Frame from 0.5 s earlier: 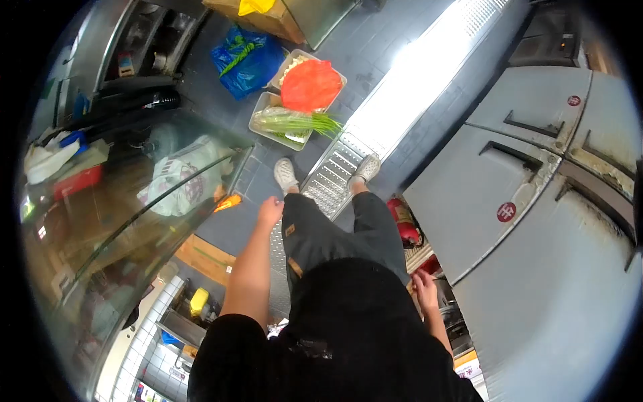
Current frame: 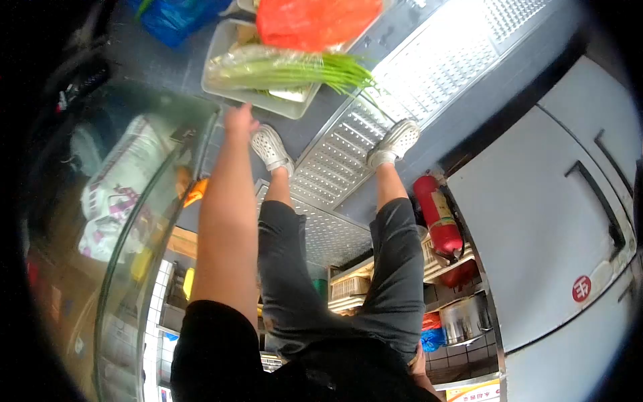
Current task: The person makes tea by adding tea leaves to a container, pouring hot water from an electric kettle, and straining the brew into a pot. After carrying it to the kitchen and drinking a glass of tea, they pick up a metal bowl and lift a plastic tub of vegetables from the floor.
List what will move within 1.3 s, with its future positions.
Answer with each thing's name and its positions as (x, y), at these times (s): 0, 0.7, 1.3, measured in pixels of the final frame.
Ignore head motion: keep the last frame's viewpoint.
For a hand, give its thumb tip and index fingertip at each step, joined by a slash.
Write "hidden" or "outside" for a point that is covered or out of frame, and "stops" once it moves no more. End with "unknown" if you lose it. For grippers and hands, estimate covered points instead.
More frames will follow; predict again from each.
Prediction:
translucent plastic tub of green vegetables: (262, 68) (276, 103) (325, 154)
bagged bunch of long green stalks: (285, 70) (300, 92) (376, 149)
left hand: (250, 103)/(243, 107) (270, 144)/(255, 134) (299, 211)/(273, 181)
right hand: (410, 297)/(408, 291) (402, 281)/(404, 277) (416, 336)/(413, 329)

